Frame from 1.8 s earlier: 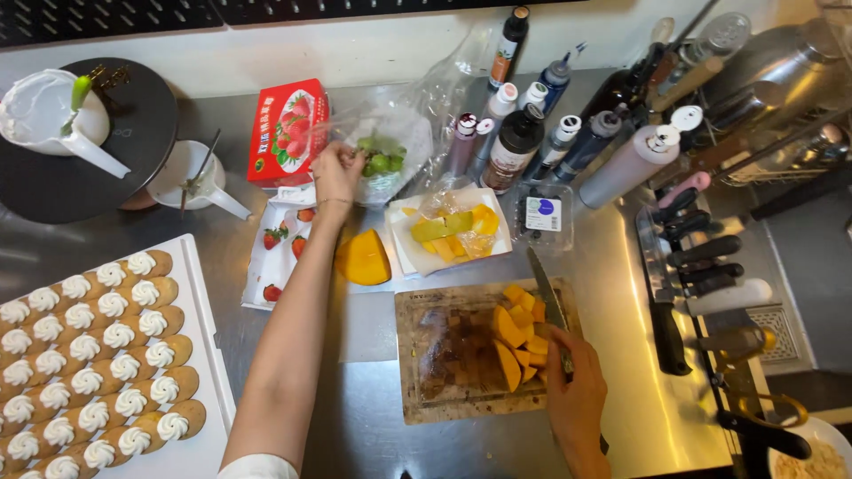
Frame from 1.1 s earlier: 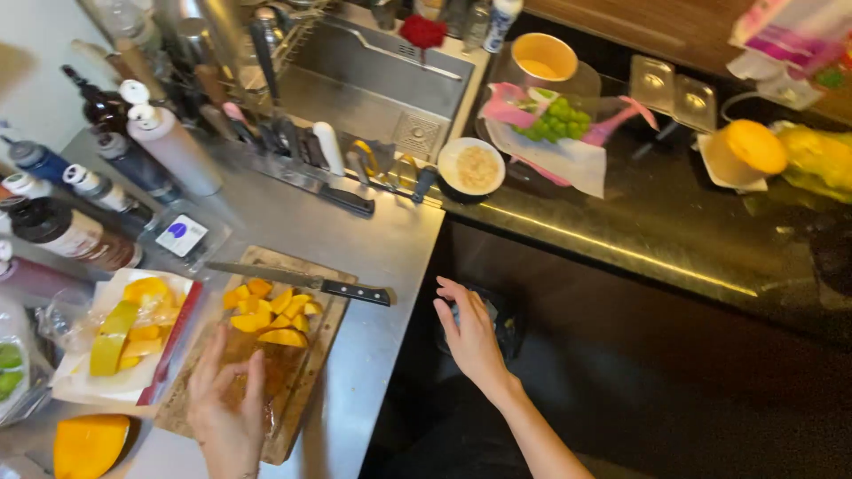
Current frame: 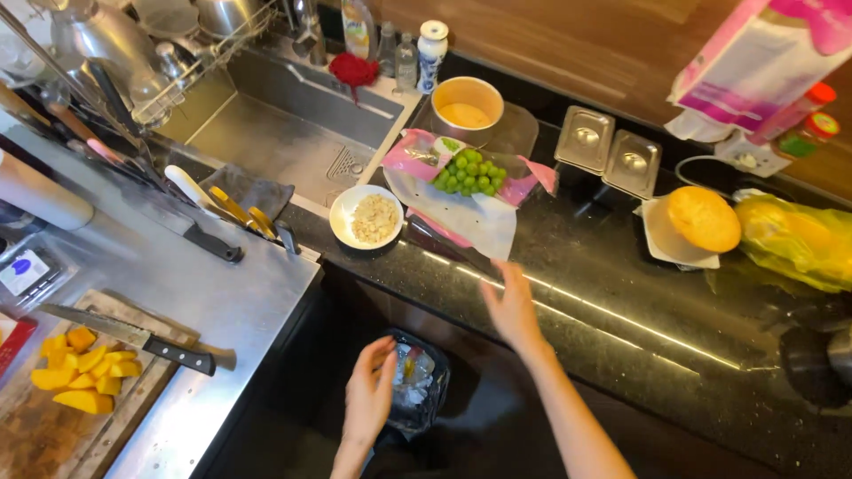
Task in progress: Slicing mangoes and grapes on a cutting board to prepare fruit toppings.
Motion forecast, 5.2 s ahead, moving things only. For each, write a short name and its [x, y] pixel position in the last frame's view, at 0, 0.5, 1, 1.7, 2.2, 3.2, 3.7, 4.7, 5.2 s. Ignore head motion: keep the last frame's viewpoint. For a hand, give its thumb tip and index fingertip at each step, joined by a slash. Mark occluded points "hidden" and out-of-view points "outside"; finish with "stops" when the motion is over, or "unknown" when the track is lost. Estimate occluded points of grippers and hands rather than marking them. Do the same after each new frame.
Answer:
large bunch of green grapes: [469, 174] [461, 175] [460, 179] [480, 208] [498, 190] [494, 180] [495, 192] [503, 187] [503, 187]
pink and clear grape bag with white paper backing: [459, 200] [467, 204] [463, 195] [465, 210] [474, 216] [473, 225] stops
single green grape: hidden hidden hidden hidden hidden [438, 160] [352, 324] [196, 456] outside
left hand: [393, 359]/[388, 343] [432, 208]/[425, 198] [434, 193]/[435, 195] [441, 214]/[424, 205] [486, 170]/[473, 163] [428, 162]/[435, 157] [350, 330]/[351, 321] outside/[184, 455] outside
right hand: [482, 283]/[495, 260] [467, 195]/[474, 143] [460, 170]/[457, 147] [490, 183]/[478, 206] [502, 175]/[497, 173] [511, 208]/[504, 206] [458, 197]/[448, 172] [339, 269]/[321, 270] [280, 364]/[287, 347]

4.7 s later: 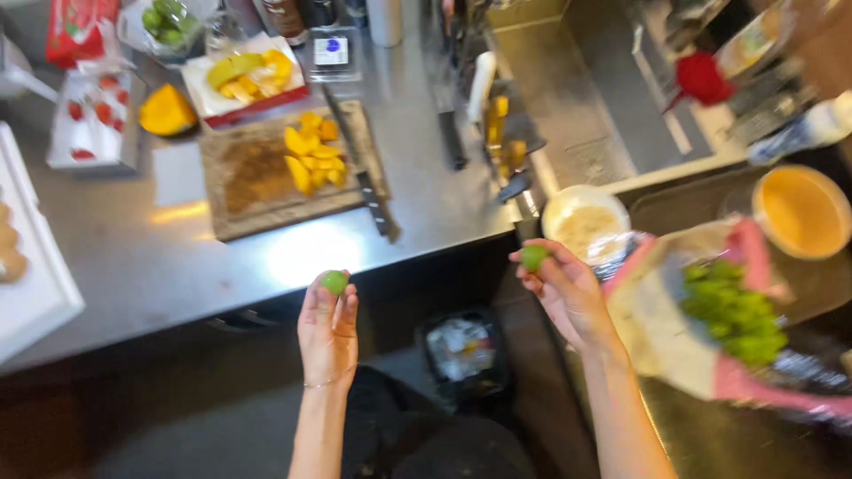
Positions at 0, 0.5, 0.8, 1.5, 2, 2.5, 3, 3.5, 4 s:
long serrated knife with black handle: [358, 165] [358, 165] [359, 161] [277, 210] [270, 199] [279, 220] [281, 205] [280, 211] [286, 204]
single green grape: [334, 282] [221, 213] [236, 188] [241, 181] [244, 181] [231, 179] [235, 182] hidden hidden
left hand: [314, 289]/[328, 272] [219, 223]/[217, 206] [237, 196]/[224, 176] [241, 195]/[236, 174] [242, 195]/[239, 175] [232, 187]/[228, 172] [254, 194]/[241, 163] [255, 190]/[249, 177] [257, 190]/[251, 176]
right hand: [555, 258]/[534, 240] [424, 270]/[436, 261] [361, 202]/[375, 181] [276, 258]/[299, 259] [268, 241]/[291, 247] [276, 263]/[298, 269] [272, 251]/[297, 259] [272, 258]/[295, 267] [279, 247]/[299, 257]

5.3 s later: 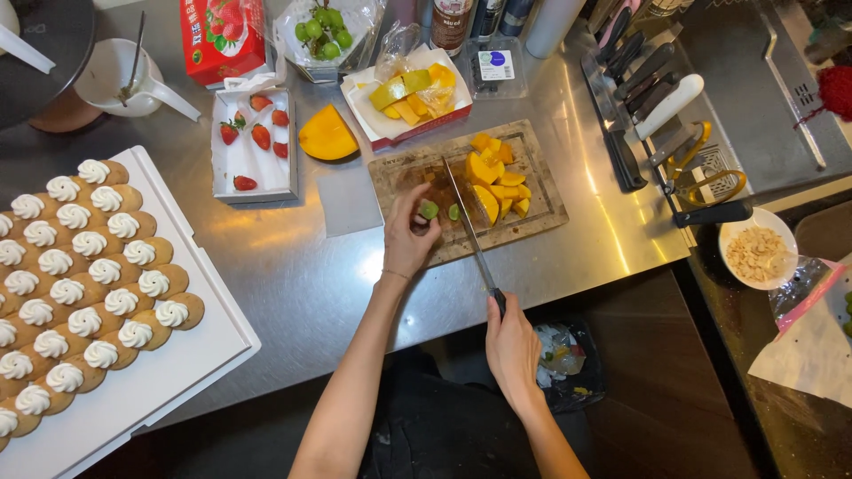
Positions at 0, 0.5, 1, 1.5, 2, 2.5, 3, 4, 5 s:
long serrated knife with black handle: [474, 239] [456, 240] [453, 243] [446, 233] [544, 237] [837, 323] outside outside outside
single green grape: [427, 209] [435, 213] [432, 211] [430, 208] [527, 284] [625, 360] hidden hidden hidden
left hand: [434, 219]/[427, 186] [434, 223]/[429, 207] [433, 221]/[428, 206] [431, 218]/[425, 200] [436, 215]/[447, 196] [625, 373]/[638, 342] outside outside outside
right hand: [491, 300]/[500, 297] [475, 298]/[492, 295] [473, 301]/[490, 301] [465, 284]/[482, 288] [550, 312]/[553, 307] [794, 403]/[778, 390] outside outside outside

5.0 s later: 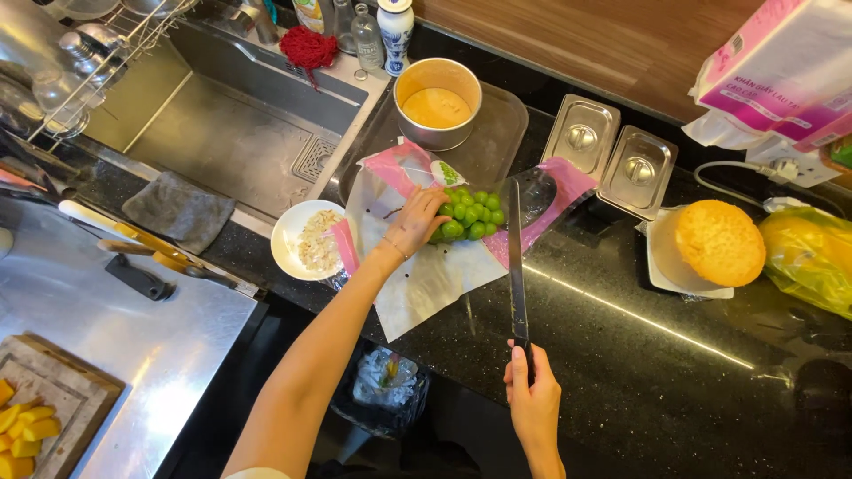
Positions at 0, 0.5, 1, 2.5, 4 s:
long serrated knife with black handle: [516, 282] [524, 295] [548, 294] [569, 319] outside
left hand: [447, 221]/[446, 201] [455, 225]/[463, 203] [486, 225]/[493, 199] [492, 223]/[502, 208] outside
right hand: [516, 351]/[509, 343] [522, 360]/[516, 353] [544, 356]/[536, 352] [562, 379]/[554, 373] outside

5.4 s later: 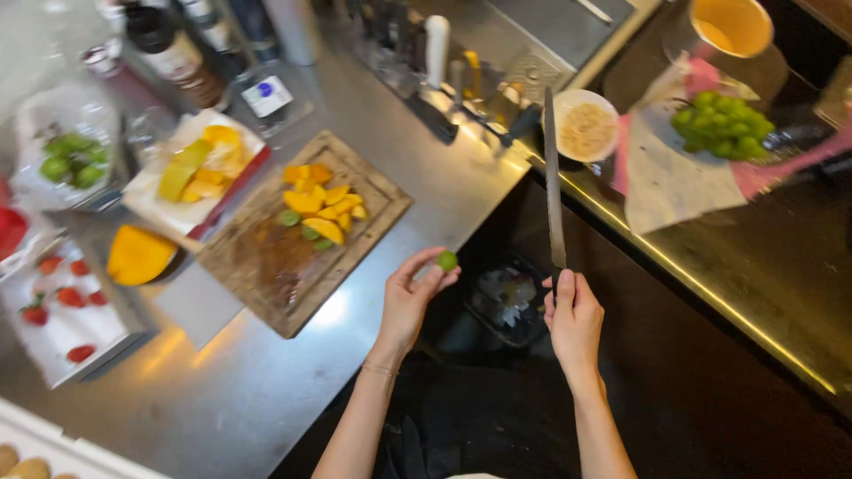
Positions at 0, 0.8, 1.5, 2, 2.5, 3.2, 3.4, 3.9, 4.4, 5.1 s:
long serrated knife with black handle: [554, 200] outside [844, 190] [803, 183] [508, 152] [326, 261] [324, 264] [303, 254] [319, 263] [308, 261]
large bunch of green grapes: [722, 125] [722, 125] [706, 135] [699, 131] stops
single green grape: hidden hidden hidden [733, 65] [459, 161] [289, 251] [290, 252] [288, 250] [288, 255] [290, 258]
left hand: [432, 266]/[437, 246] [686, 140]/[676, 121] [676, 113]/[692, 96] [739, 71]/[733, 62] [473, 175]/[455, 145] [296, 263]/[282, 251] [295, 265]/[283, 250] stops
right hand: [566, 272]/[546, 286] [825, 279]/[809, 291] [831, 243]/[819, 260] [794, 236]/[782, 251] [551, 212]/[539, 228] [371, 292]/[391, 293] [367, 296]/[391, 298] [343, 284]/[368, 285] [363, 298]/[385, 299] [352, 297]/[376, 299]

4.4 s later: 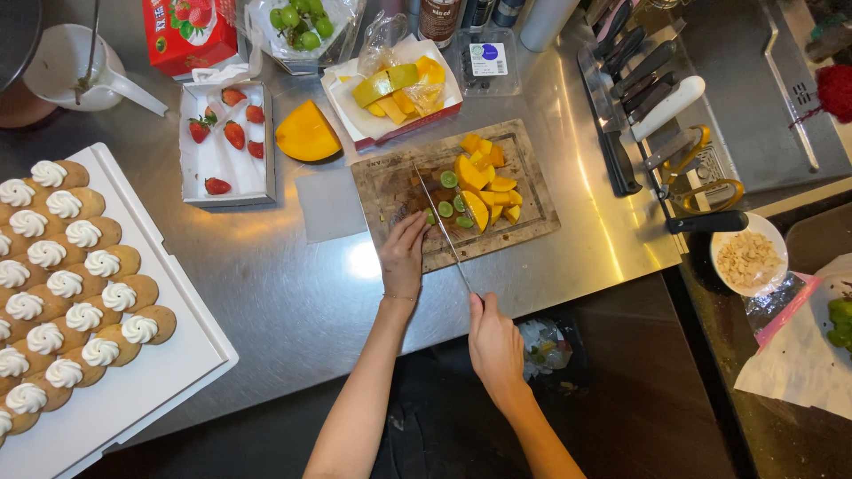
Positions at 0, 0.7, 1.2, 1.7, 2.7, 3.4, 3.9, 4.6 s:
long serrated knife with black handle: [449, 241] [439, 233] [437, 234] [655, 227] [431, 251] [451, 241] [440, 227] [673, 264]
round green grape slice: [445, 209] [445, 209] [445, 209] [445, 209] [382, 216] [442, 207] [442, 207] hidden
left hand: [424, 231]/[425, 213] [421, 231]/[424, 213] [419, 224]/[419, 209] [575, 356]/[575, 332] [387, 225]/[376, 209] [428, 221]/[426, 208] [428, 219]/[425, 207] [440, 212]/[428, 196]
right hand: [473, 297]/[485, 308] [463, 290]/[476, 303] [459, 287]/[472, 299] [646, 316]/[619, 325] [466, 303]/[472, 318] [477, 295]/[487, 307] [464, 272]/[475, 286] [668, 351]/[633, 358]

